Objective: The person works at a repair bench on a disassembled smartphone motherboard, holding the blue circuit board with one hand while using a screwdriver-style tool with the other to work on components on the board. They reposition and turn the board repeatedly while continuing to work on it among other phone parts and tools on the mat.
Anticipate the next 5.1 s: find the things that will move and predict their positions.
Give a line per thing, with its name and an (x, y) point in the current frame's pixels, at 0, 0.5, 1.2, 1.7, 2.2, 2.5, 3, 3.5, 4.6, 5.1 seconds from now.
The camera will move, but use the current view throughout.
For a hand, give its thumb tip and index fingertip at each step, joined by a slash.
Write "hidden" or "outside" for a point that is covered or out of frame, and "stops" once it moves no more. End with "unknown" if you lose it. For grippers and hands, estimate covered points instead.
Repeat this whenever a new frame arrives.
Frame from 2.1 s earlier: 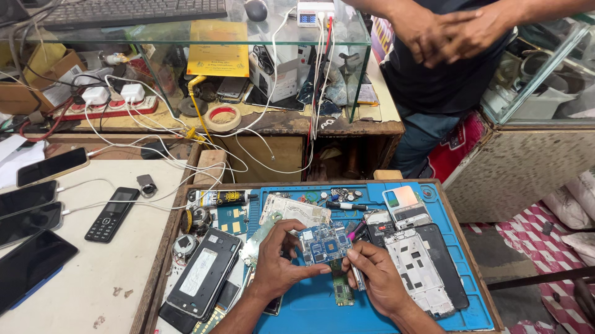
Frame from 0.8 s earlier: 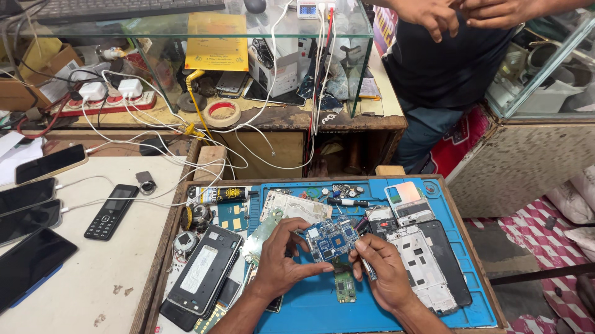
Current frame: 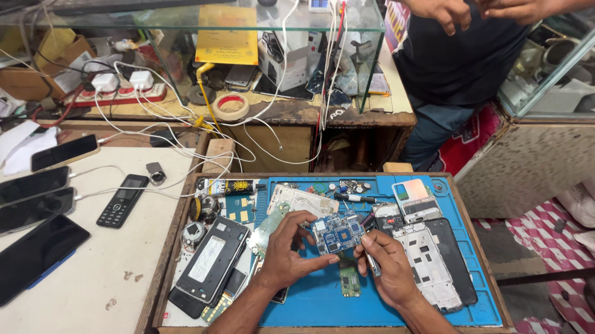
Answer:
blue smartphone motherboard: (338, 234) (338, 235) (336, 239) (335, 240) (338, 234) (331, 224) (341, 233) (342, 234) (333, 228) (337, 234)
yellow and black screwdriver: hidden hidden hidden hidden hidden (397, 236) (378, 272) (367, 277) (393, 247) (392, 238)
left hand: (335, 263)/(317, 218) (336, 266)/(317, 218) (336, 268)/(319, 220) (334, 266)/(318, 222) (334, 261)/(318, 217) (329, 249)/(309, 207) (337, 262)/(322, 212) (334, 262)/(323, 214) (331, 253)/(312, 209) (333, 262)/(318, 212)
right hand: (368, 239)/(361, 251) (369, 240)/(362, 252) (366, 244)/(360, 257) (364, 247)/(359, 259) (365, 244)/(359, 253) (374, 257)/(388, 226) (379, 277)/(372, 258) (361, 278)/(354, 261) (381, 247)/(385, 232) (384, 239)/(377, 229)

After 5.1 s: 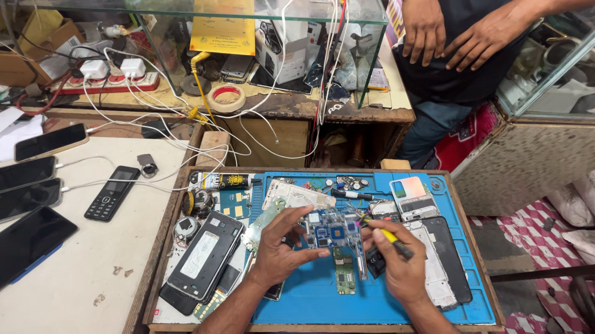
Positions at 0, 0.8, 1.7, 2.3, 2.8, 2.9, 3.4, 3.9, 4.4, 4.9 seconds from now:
blue smartphone motherboard: (332, 229) (347, 249) (343, 250) (346, 249) (346, 250) (345, 249) (345, 251) (345, 247) stops
yellow and black screwdriver: (387, 235) (381, 240) (374, 238) (373, 237) (372, 236) (372, 238) stops
left hand: (327, 258)/(313, 207) (335, 273)/(333, 227) (335, 269)/(331, 236) (336, 267)/(334, 239) (336, 270)/(331, 235) (335, 269)/(328, 231) (336, 271)/(331, 235) (335, 267)/(333, 227) (321, 244)/(324, 232) (322, 246)/(323, 240)
right hand: (378, 236)/(371, 225) (373, 236)/(368, 238) (368, 240)/(367, 232) (368, 241)/(367, 233) (367, 243)/(363, 233) (367, 244)/(362, 232) (370, 239)/(365, 235) (370, 239)/(365, 232) (374, 238)/(367, 232) (369, 238)/(366, 232)

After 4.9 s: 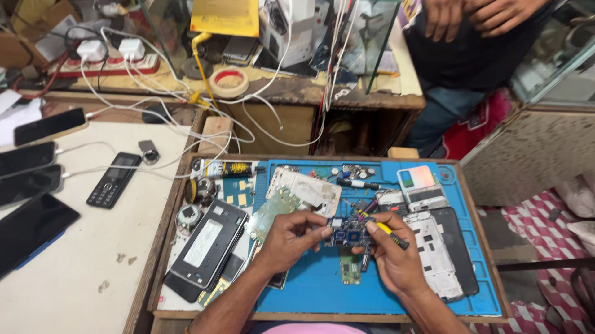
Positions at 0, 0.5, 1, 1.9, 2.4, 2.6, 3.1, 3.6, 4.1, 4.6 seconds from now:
left hand: (326, 234)/(327, 228) (326, 231)/(326, 227) (327, 240)/(330, 234) (327, 239)/(330, 235) (330, 239)/(329, 237) (330, 239)/(330, 237) (329, 240)/(329, 240) (329, 238)/(327, 240) (328, 237)/(326, 238) (329, 240)/(321, 242)

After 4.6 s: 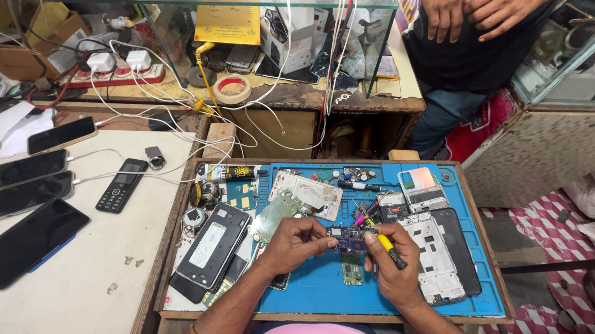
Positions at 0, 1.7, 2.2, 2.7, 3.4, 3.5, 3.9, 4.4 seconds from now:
blue smartphone motherboard: (351, 240) (332, 263) (335, 263) (337, 258) (339, 250) (340, 250) (333, 249) (322, 243)
yellow and black screwdriver: (382, 239) (364, 252) (367, 251) (366, 245) (367, 238) (367, 236) (358, 240) (351, 250)
right hand: (370, 237)/(371, 235) (352, 256)/(353, 250) (357, 252)/(357, 249) (355, 247)/(358, 241) (362, 235)/(358, 236) (361, 234)/(357, 235) (352, 240)/(346, 238) (340, 248)/(339, 257)

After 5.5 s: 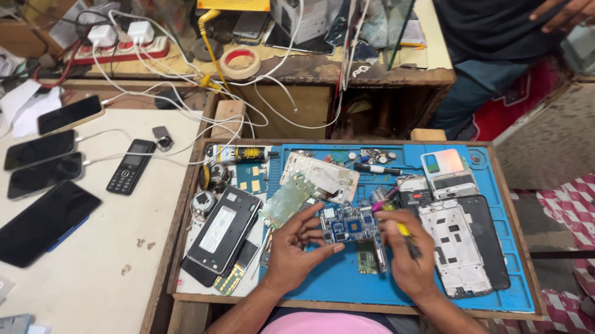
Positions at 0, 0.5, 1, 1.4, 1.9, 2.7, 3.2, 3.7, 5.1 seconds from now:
blue smartphone motherboard: (350, 224) (351, 220) (354, 225) (354, 224) (343, 209) (342, 220) (342, 221) (342, 222) (337, 221)
yellow and black screwdriver: (402, 227) (379, 257) (379, 258) (379, 256) (409, 232) (379, 224) (381, 223) (380, 223) (373, 228)
left hand: (337, 247)/(323, 202) (339, 246)/(325, 203) (341, 250)/(329, 208) (342, 251)/(329, 207) (335, 234)/(316, 192) (314, 216)/(317, 205) (312, 217)/(316, 205) (312, 218)/(313, 203) (312, 216)/(314, 200)
right hand: (391, 226)/(380, 218) (371, 256)/(364, 241) (371, 257)/(364, 240) (369, 254)/(362, 239) (401, 230)/(392, 216) (368, 222)/(363, 224) (367, 221)/(364, 227) (366, 221)/(363, 225) (361, 226)/(360, 236)

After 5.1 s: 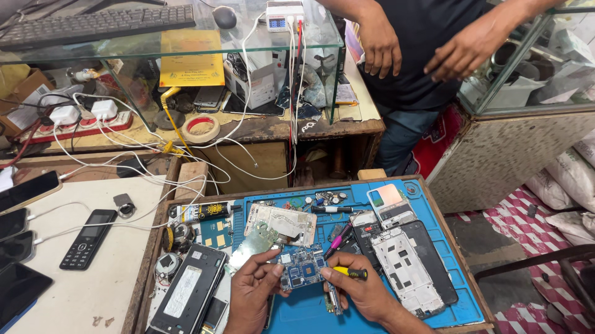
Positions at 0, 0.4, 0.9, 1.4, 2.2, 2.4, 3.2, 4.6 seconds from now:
blue smartphone motherboard: (303, 269) (301, 270) (301, 274) (300, 275) (304, 270) (302, 264) (315, 271) (309, 270)
yellow and black screwdriver: (337, 270) (336, 271) (334, 275) (334, 275) (340, 267) (364, 269) (339, 300) (343, 291)
left hand: (279, 268)/(279, 252) (278, 269)/(277, 255) (280, 273)/(275, 263) (281, 273)/(274, 261) (307, 296)/(285, 251) (306, 290)/(282, 246) (313, 298)/(295, 254) (312, 296)/(291, 252)
right hand: (326, 271)/(327, 281) (323, 274)/(325, 281) (321, 278)/(325, 286) (322, 278)/(325, 284) (328, 269)/(325, 275) (353, 265)/(344, 252) (328, 301)/(320, 282) (332, 293)/(324, 282)

